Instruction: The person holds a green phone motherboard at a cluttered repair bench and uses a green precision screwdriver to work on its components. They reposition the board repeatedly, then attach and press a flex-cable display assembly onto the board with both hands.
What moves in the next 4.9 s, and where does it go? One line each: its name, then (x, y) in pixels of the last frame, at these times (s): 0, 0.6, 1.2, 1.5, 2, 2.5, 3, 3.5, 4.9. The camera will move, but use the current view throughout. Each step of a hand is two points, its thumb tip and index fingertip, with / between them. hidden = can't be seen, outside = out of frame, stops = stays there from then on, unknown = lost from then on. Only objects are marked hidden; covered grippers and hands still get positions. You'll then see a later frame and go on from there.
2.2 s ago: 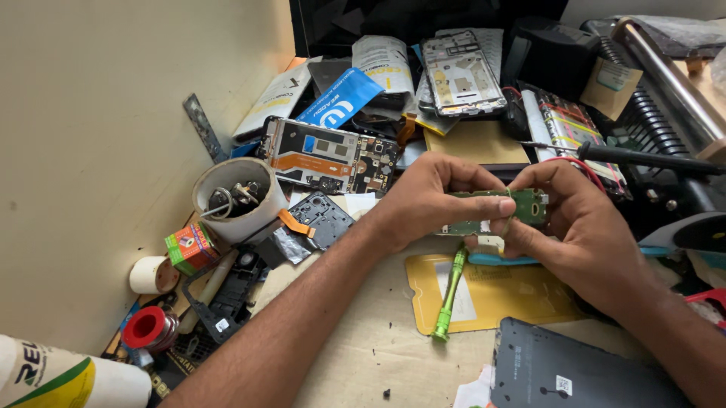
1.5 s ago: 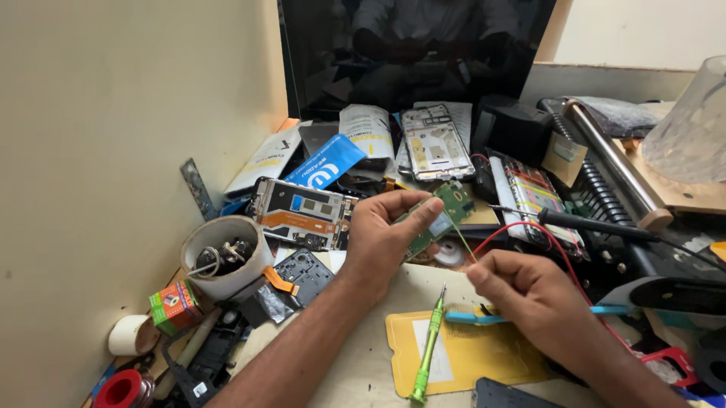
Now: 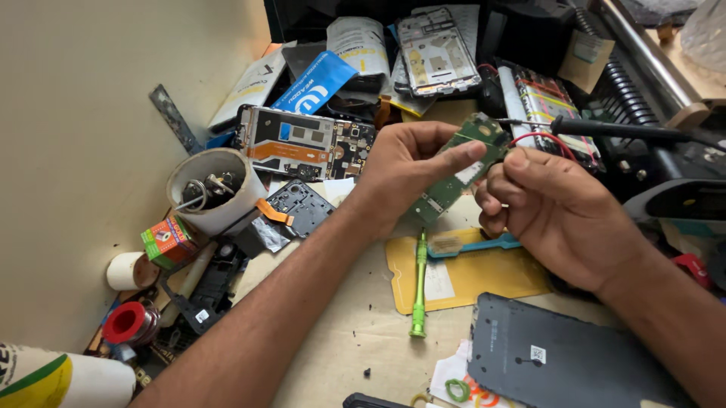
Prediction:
green phone motherboard with small display: (459, 168) (446, 160) (440, 149) (440, 157) (442, 158) (434, 147) (436, 156) (440, 196) (446, 168)
thin green rubber band: (499, 162) (482, 159) (482, 134) (494, 120) (474, 155) (488, 126) (481, 143) (477, 152) (477, 161)
left hand: (479, 154)/(486, 151) (459, 132)/(463, 139) (445, 119)/(451, 127) (450, 124)/(456, 139) (449, 127)/(449, 127) (439, 110)/(448, 111) (445, 122)/(456, 124) (466, 163)/(480, 167) (461, 140)/(470, 154)
right hand: (528, 158)/(522, 183) (506, 158)/(498, 205) (482, 198)/(518, 104) (479, 198)/(509, 94) (476, 191)/(487, 131) (475, 194)/(502, 110) (470, 199)/(477, 137) (467, 208)/(472, 142) (476, 189)/(482, 146)

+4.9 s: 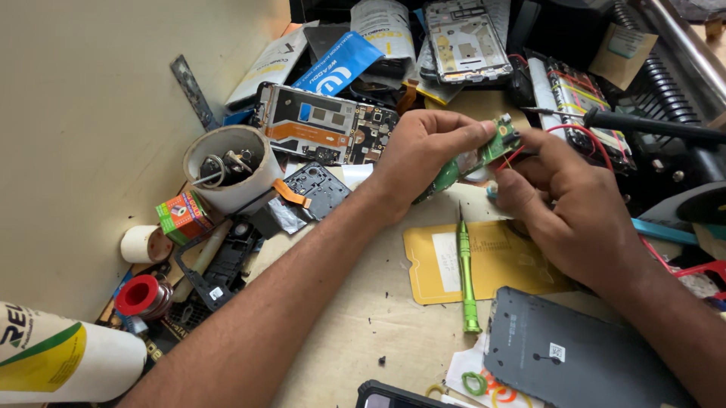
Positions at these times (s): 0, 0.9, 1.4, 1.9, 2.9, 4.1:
green phone motherboard with small display: (471, 159) (459, 106) (500, 160) (506, 175) (502, 172) (501, 185)
thin green rubber band: (504, 153) (491, 130) (504, 158) (524, 173) hidden (517, 184)
left hand: (489, 130)/(497, 146) (493, 110)/(470, 112) (520, 185)/(512, 133) (517, 201)/(521, 159) (506, 207)/(523, 142) (494, 223)/(530, 160)
right hand: (501, 182)/(510, 138) (530, 154)/(509, 163) (553, 161)/(532, 173) (562, 147)/(534, 155) (522, 182)/(524, 147) (582, 147)/(544, 154)

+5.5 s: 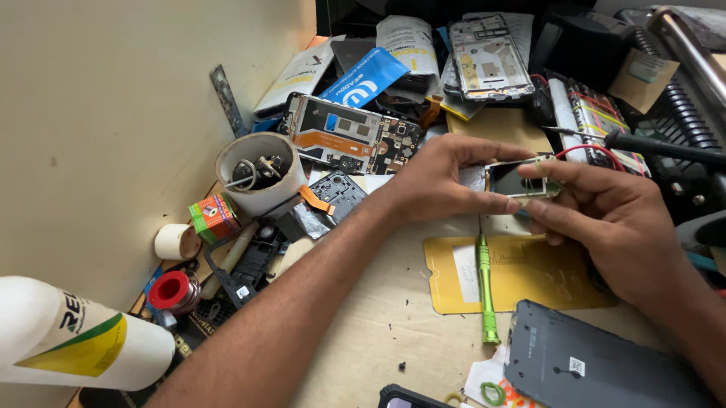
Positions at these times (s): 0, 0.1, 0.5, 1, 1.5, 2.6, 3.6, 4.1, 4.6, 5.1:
green phone motherboard with small display: (508, 179) (506, 171) (503, 152) (487, 134) (522, 161) (502, 152) (515, 195) (517, 202) (516, 210) (506, 203)
thin green rubber band: (529, 181) (526, 163) (514, 145) (498, 126) (527, 158) (510, 131) (526, 197) (526, 200) (523, 202) (521, 203)
left hand: (512, 211)/(526, 152) (513, 203)/(523, 145) (505, 179)/(511, 124) (501, 153)/(494, 113) (521, 189)/(521, 141) (516, 140)/(530, 150) (531, 227)/(550, 183) (523, 230)/(544, 181) (523, 240)/(541, 199) (517, 235)/(529, 188)
right hand: (539, 210)/(526, 175) (537, 211)/(522, 172) (513, 226)/(503, 168) (507, 227)/(502, 160) (579, 179)/(567, 167) (567, 180)/(562, 204) (653, 142)/(544, 167) (570, 218)/(541, 169) (555, 229)/(549, 207) (538, 234)/(543, 216)

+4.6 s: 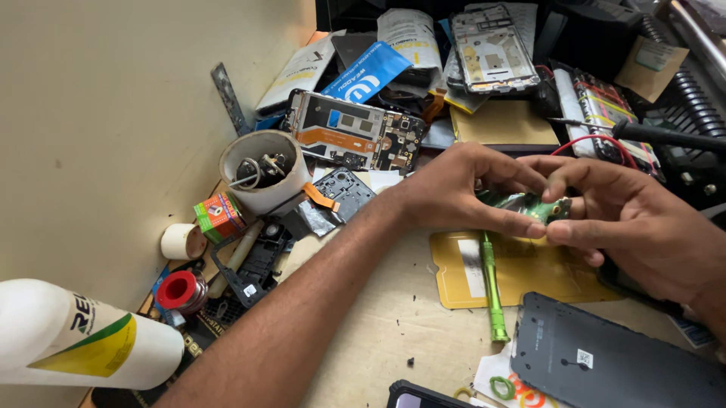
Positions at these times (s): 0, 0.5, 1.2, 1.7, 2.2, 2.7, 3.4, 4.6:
green phone motherboard with small display: (522, 206) (512, 199) (520, 218) (517, 181) (512, 158) (512, 153) (507, 159) (513, 169)
left hand: (529, 237)/(547, 195) (523, 232)/(535, 184) (519, 254)/(545, 204) (529, 216)/(544, 162) (532, 183)/(528, 130) (529, 179)/(524, 127) (526, 178)/(509, 145) (528, 193)/(514, 154)
right hand: (561, 225)/(555, 203) (544, 230)/(549, 211) (541, 260)/(559, 230) (550, 217)/(562, 206) (543, 207)/(535, 181) (532, 220)/(518, 161) (529, 228)/(517, 162) (572, 190)/(534, 161)

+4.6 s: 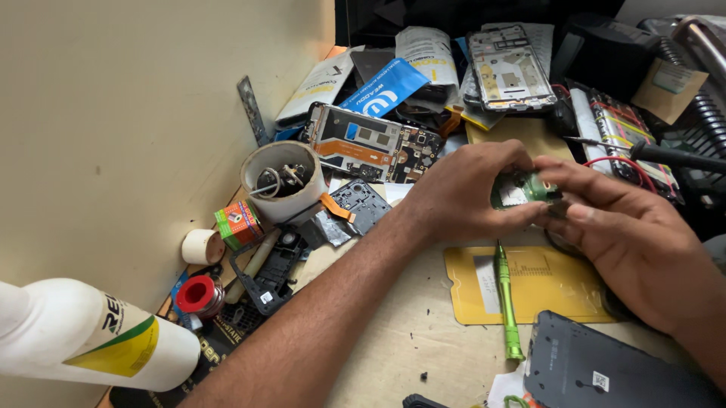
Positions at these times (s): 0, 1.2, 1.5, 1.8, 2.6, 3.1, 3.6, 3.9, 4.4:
green phone motherboard with small display: (524, 189) (530, 195) (530, 194) (541, 184) (515, 205) (514, 212) (526, 208) stops
left hand: (539, 214)/(526, 174) (549, 214)/(541, 186) (546, 210)/(536, 186) (542, 188)/(535, 185) (534, 171)/(532, 177) (531, 178)/(530, 186) (543, 177)/(530, 190) (547, 180)/(532, 195) (549, 179)/(533, 197)
right hand: (584, 212)/(546, 182) (622, 182)/(556, 171) (616, 178)/(557, 169) (580, 204)/(563, 167) (551, 219)/(554, 171) (543, 223)/(557, 169) (551, 222)/(562, 169) (557, 223)/(566, 172) (558, 221)/(567, 173)

